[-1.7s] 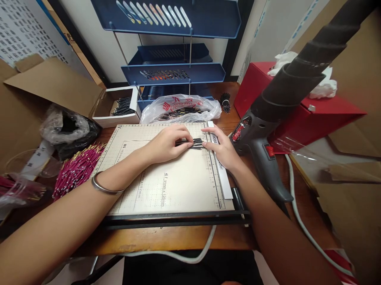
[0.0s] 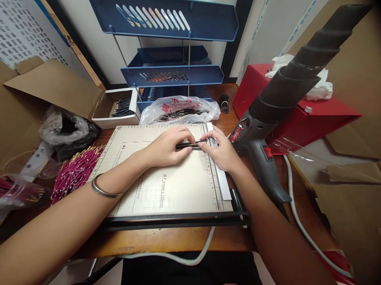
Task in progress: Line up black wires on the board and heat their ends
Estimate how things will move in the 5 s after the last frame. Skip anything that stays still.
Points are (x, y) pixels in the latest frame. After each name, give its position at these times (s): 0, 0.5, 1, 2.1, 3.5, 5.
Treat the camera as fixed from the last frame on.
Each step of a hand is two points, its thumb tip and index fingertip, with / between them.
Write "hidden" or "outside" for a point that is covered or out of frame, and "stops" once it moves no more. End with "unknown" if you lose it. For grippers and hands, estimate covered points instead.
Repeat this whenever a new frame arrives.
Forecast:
single black wire: hidden hidden hidden hidden (196, 138) (198, 131)
left hand: (190, 149)/(193, 147) (182, 149)/(185, 143) (181, 145)/(185, 145) (187, 142)/(190, 144) (199, 136)/(199, 138) (196, 130)/(197, 132)
right hand: (199, 144)/(201, 141) (201, 147)/(201, 141) (203, 142)/(201, 142) (203, 141)/(206, 141) (207, 127)/(209, 118) (205, 128)/(205, 121)

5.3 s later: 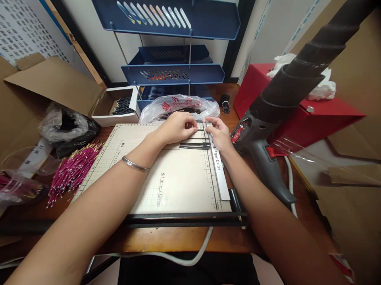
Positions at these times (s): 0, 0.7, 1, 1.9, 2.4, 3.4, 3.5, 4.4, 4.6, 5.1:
left hand: (195, 129)/(196, 131) (195, 129)/(195, 130) (194, 128)/(195, 130) (195, 126)/(195, 128) (195, 125)/(196, 126) (194, 125)/(194, 127) (194, 125)/(194, 127) (191, 125)/(190, 128) stops

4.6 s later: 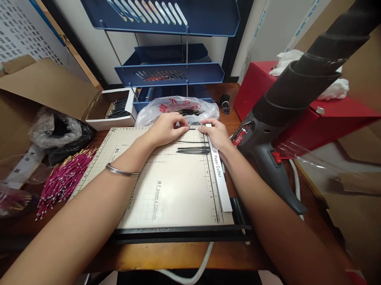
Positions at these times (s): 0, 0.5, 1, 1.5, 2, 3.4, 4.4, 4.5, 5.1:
single black wire: (192, 142) (192, 142) (192, 142) (192, 142) (192, 142) (192, 142) (192, 137) (191, 135) (190, 131)
left hand: (187, 128)/(186, 130) (189, 128)/(188, 130) (190, 128)/(190, 130) (190, 128)/(189, 130) (189, 128)/(189, 130) (189, 128)/(186, 128) (194, 137)/(190, 140) (193, 135)/(189, 139) (189, 131)/(187, 133)

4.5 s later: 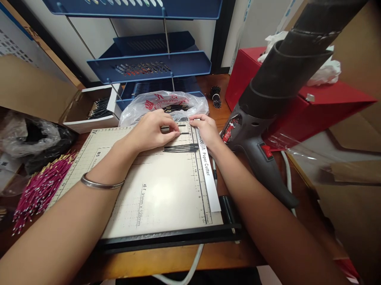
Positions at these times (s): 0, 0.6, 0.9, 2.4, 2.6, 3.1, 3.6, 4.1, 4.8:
single black wire: hidden hidden hidden hidden hidden hidden hidden (184, 144) (177, 134)
left hand: (180, 133)/(177, 137) (177, 128)/(175, 131) (177, 128)/(174, 130) (178, 128)/(176, 131) (178, 127)/(176, 130) (178, 128)/(175, 131) (184, 132)/(180, 135) (189, 142)/(187, 146) (178, 133)/(175, 136)
right hand: (189, 122)/(189, 120) (188, 127)/(189, 118) (187, 127)/(190, 119) (186, 128)/(190, 119) (186, 127)/(189, 119) (187, 126)/(189, 119) (192, 116)/(191, 120) (191, 115)/(191, 120) (188, 129)/(188, 114)

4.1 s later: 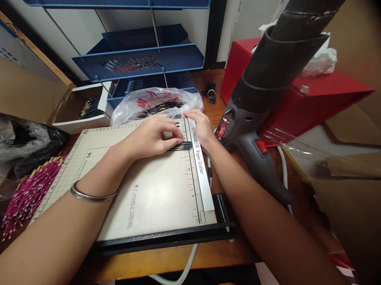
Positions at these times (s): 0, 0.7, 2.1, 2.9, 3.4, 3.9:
single black wire: (177, 142) (170, 133) stops
left hand: (182, 140)/(180, 145) (171, 131)/(169, 135) (172, 129)/(169, 133) stops
right hand: (184, 112)/(185, 117) (181, 127)/(181, 111) stops

